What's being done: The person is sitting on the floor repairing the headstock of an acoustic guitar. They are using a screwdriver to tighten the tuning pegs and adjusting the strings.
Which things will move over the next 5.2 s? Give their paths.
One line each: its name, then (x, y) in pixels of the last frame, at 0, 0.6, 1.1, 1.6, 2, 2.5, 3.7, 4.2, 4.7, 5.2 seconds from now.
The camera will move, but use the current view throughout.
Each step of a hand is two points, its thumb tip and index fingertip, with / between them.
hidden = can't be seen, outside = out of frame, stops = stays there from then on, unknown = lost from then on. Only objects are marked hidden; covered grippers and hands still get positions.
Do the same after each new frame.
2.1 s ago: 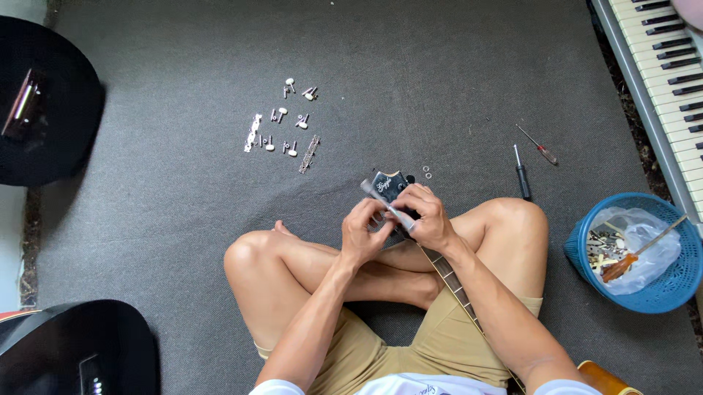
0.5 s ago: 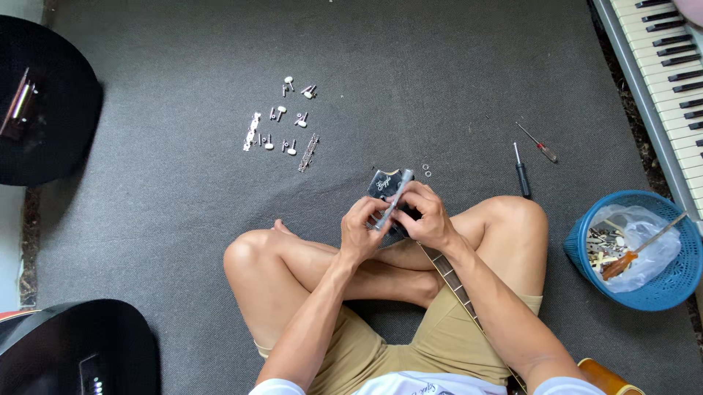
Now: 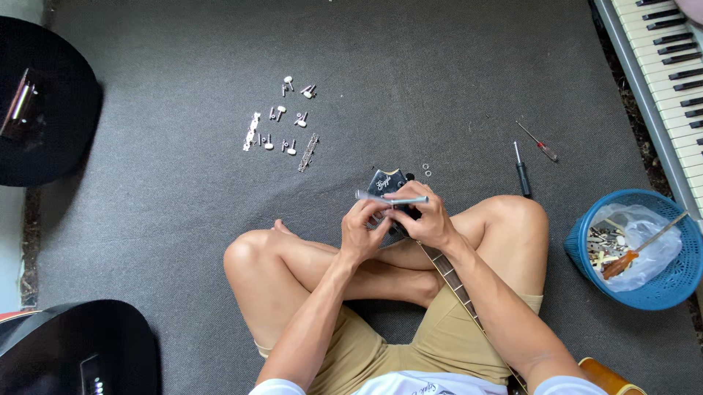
silver Y-shaped socket wrench: (392, 202) (417, 186) (412, 191) (408, 191) (392, 202) (389, 211) (390, 209) stops
left hand: (390, 213)/(390, 208) (376, 207)/(376, 199) (391, 215)/(370, 192) (388, 207)/(378, 196) (379, 206)/(364, 196) (392, 212)/(387, 210) stops
right hand: (386, 212)/(388, 205) (403, 198)/(400, 201) (407, 192)/(411, 193) (410, 191)/(407, 192) (389, 205)/(389, 204) (387, 210)/(393, 208) (386, 211)/(390, 209) stops

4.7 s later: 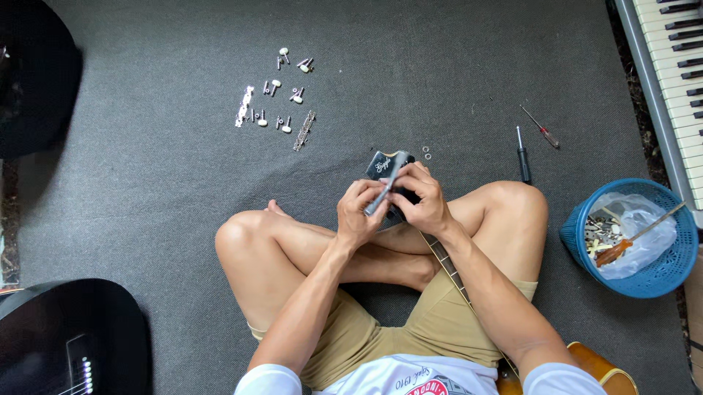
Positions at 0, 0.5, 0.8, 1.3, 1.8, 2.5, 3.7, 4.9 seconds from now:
silver Y-shaped socket wrench: (388, 188) (387, 186) (391, 188) (392, 187) (389, 182) (390, 186) (425, 161) (390, 186)
acoustic guitar with black headstock: (445, 262) (445, 262) (445, 263) (445, 263) (446, 262) (446, 262) (447, 264) (459, 274)
right hand: (384, 194)/(389, 191) (384, 193)/(387, 189) (386, 193)/(391, 191) (385, 191)/(391, 189) (386, 190)/(393, 187) (386, 191)/(388, 189) (416, 171)/(418, 174) (397, 186)/(401, 186)

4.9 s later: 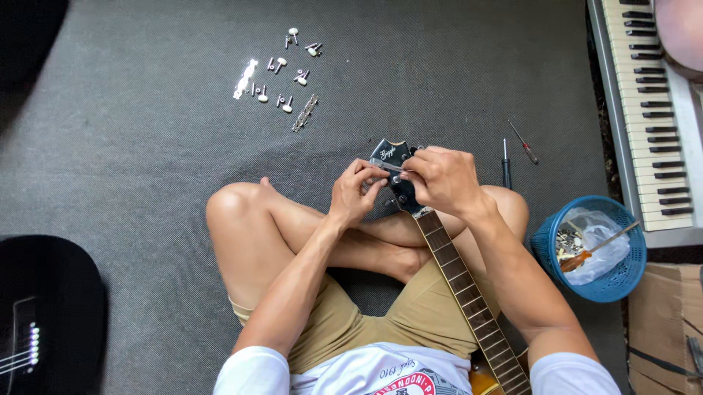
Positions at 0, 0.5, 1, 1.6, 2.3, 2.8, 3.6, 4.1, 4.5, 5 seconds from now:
acoustic guitar with black headstock: (449, 263) (449, 265) (450, 263) (445, 250) (442, 244) (443, 244) (442, 246) (444, 248) stops
left hand: (384, 180)/(387, 174) (393, 191)/(393, 177) (396, 188)/(396, 179) (390, 185)/(387, 178) (392, 184)/(391, 178) (393, 183)/(391, 179) (394, 187)/(389, 174) (392, 181)/(395, 167) (389, 179)/(398, 172) (379, 166)/(383, 170)
right hand: (404, 170)/(408, 171) (399, 174)/(398, 172) (410, 175)/(404, 160) (388, 181)/(390, 180) (389, 176)/(394, 177) (387, 177)/(393, 178) (388, 178)/(396, 181) (387, 179)/(401, 183) (422, 150)/(418, 135) (419, 170)/(426, 161)

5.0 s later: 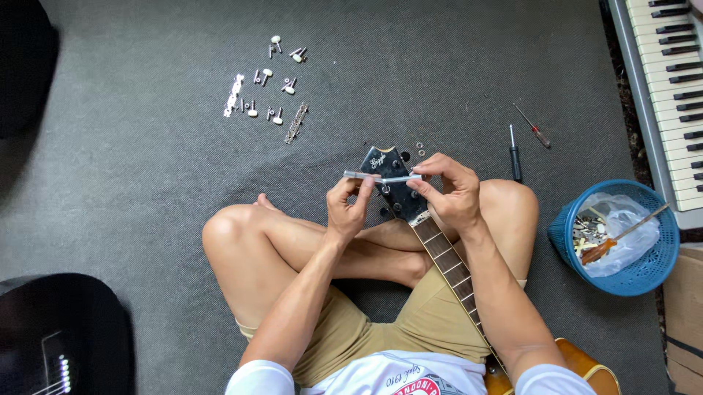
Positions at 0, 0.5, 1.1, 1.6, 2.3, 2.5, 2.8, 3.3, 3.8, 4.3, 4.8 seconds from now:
silver Y-shaped socket wrench: (382, 180) (389, 187) (384, 185) (383, 190) (395, 172) (393, 188) (389, 199) (384, 193) (389, 198) (398, 196) (397, 201)
acoustic guitar with black headstock: (447, 261) (446, 261) (446, 260) (449, 264) (457, 264) (459, 265) stops
left hand: (369, 178)/(374, 181) (393, 192)/(380, 193) (389, 194)/(384, 190) (376, 193)/(374, 187) (396, 192)/(383, 176) (393, 190)/(385, 177) (392, 189)/(386, 176) (393, 193)/(382, 176) stops
right hand: (409, 180)/(415, 171) (416, 188)/(420, 178) (385, 192)/(382, 173) (385, 195)/(381, 192) (401, 175)/(409, 169) (399, 186)/(410, 181) (390, 191)/(402, 190) (392, 195)/(402, 194) (393, 183)/(398, 184) (399, 188)/(393, 195) (393, 191)/(390, 190)

